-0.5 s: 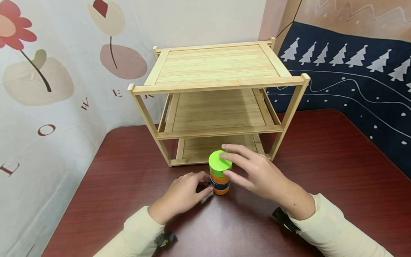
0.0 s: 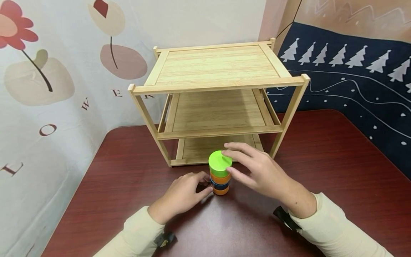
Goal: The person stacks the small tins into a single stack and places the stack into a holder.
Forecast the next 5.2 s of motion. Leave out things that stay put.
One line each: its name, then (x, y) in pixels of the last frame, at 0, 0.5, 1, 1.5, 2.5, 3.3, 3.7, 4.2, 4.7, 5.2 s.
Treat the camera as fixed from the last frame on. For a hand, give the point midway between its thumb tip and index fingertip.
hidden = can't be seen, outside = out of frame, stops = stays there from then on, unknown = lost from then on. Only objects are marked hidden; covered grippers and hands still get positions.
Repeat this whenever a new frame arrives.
right hand: (219, 162) (221, 158) (223, 156) (225, 155) (223, 157) (223, 163) (223, 166) (223, 170) (224, 172) (223, 174)

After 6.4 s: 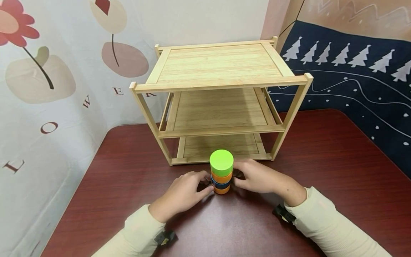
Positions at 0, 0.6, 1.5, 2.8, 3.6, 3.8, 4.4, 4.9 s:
right hand: (223, 176) (222, 178) (218, 182) (217, 184) (216, 186) stops

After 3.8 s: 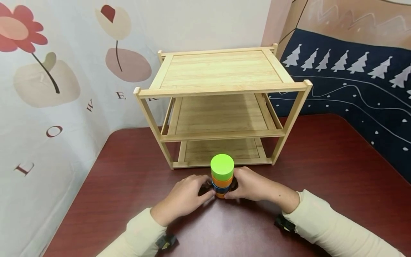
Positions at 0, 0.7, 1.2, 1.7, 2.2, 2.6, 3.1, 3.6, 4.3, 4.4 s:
stack of green, orange and blue tins: (222, 178) (222, 178) (222, 177) (221, 177) (221, 177) (222, 175) (222, 173) (222, 171) (221, 167) (221, 167)
left hand: (209, 189) (210, 184) (209, 174) (208, 175) (210, 175) (211, 174) (211, 171) (211, 169) (209, 166) (209, 165)
right hand: (217, 190) (216, 190) (215, 189) (215, 190) (214, 189) (214, 187) (216, 185) (217, 183) (217, 180) (217, 180)

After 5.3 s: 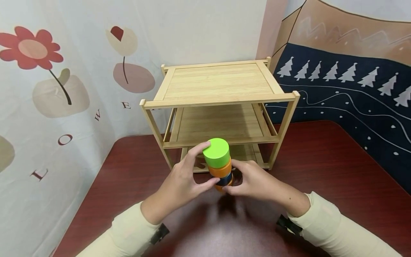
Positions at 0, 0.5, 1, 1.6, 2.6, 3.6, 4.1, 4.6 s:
stack of green, orange and blue tins: (220, 166) (219, 161) (219, 156) (216, 150) (218, 131) (218, 118) (218, 107) (219, 95)
left hand: (207, 163) (205, 159) (205, 154) (202, 147) (204, 126) (204, 108) (204, 97) (204, 83)
right hand: (217, 180) (217, 177) (218, 172) (214, 168) (217, 151) (218, 140) (217, 133) (217, 124)

